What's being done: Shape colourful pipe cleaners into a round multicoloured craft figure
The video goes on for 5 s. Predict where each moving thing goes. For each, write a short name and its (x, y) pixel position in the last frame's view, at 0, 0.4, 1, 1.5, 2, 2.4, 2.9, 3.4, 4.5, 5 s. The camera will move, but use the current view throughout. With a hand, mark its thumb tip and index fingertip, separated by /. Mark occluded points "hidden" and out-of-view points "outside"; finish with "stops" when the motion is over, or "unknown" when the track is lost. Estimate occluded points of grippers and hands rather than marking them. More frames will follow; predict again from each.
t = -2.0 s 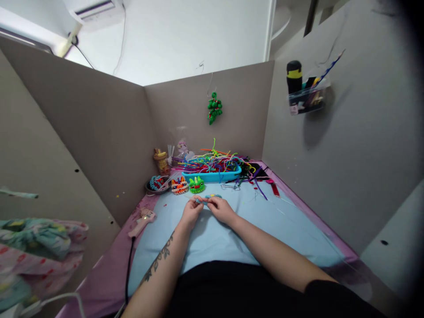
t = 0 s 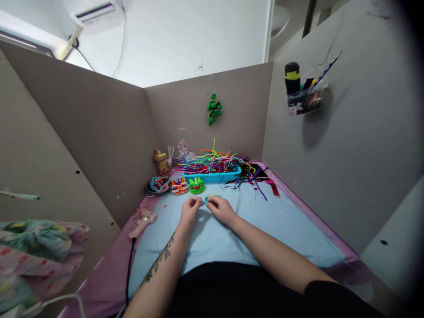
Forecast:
light blue pipe cleaner: (203, 202) (203, 201) (203, 201) (203, 201) (202, 202) (201, 202) (199, 203) (195, 199) (198, 204) (191, 198)
left hand: (201, 200)/(200, 199) (207, 204)/(206, 199) (206, 203)/(206, 200) (202, 200)/(203, 198) (200, 199)/(201, 199) (199, 198)/(200, 198) (192, 195)/(193, 196) (205, 201)/(205, 199) (196, 197)/(195, 196) (199, 198)/(197, 196)
right hand: (207, 205)/(206, 203) (209, 202)/(206, 205) (208, 204)/(207, 207) (208, 203)/(207, 207) (207, 205)/(206, 205) (208, 205)/(206, 205) (208, 206)/(206, 201) (208, 205)/(206, 205) (213, 200)/(211, 202) (238, 191)/(236, 191)

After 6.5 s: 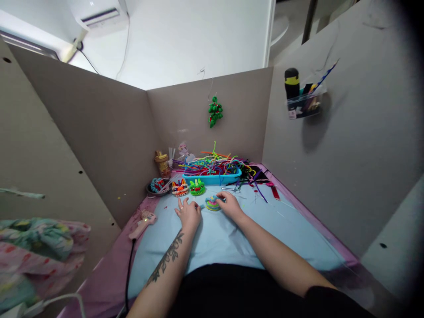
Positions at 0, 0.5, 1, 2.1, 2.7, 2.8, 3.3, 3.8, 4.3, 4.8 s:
left hand: (199, 207)/(198, 207) (202, 204)/(202, 198) (208, 207)/(209, 207) (207, 207)/(209, 205) stops
right hand: (218, 200)/(216, 198) (217, 203)/(214, 201) (213, 207)/(209, 204) (211, 205)/(210, 204) (211, 206)/(211, 205) (211, 206)/(210, 206) (210, 207)/(210, 206) (211, 205)/(209, 208) (211, 205)/(210, 208) (211, 207)/(208, 202)

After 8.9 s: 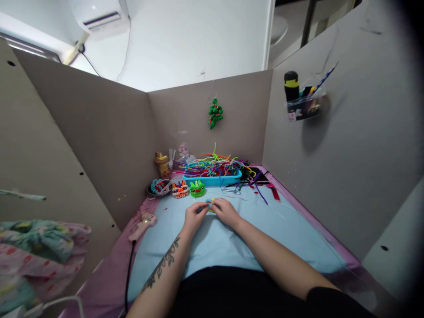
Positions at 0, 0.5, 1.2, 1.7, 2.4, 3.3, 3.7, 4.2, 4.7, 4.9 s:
left hand: (208, 208)/(209, 205) (208, 207)/(208, 206) (208, 209)/(208, 208) (210, 208)/(208, 206) (209, 208)/(208, 206) (210, 210)/(212, 208) (206, 206)/(205, 199) (199, 204)/(201, 200) (200, 204)/(201, 201) (203, 206)/(204, 202)
right hand: (211, 207)/(210, 208) (212, 207)/(209, 206) (211, 208)/(208, 206) (212, 207)/(209, 206) (211, 207)/(209, 205) (211, 206)/(209, 211) (214, 203)/(213, 203) (217, 202)/(214, 198) (216, 203)/(214, 200) (213, 209)/(210, 202)

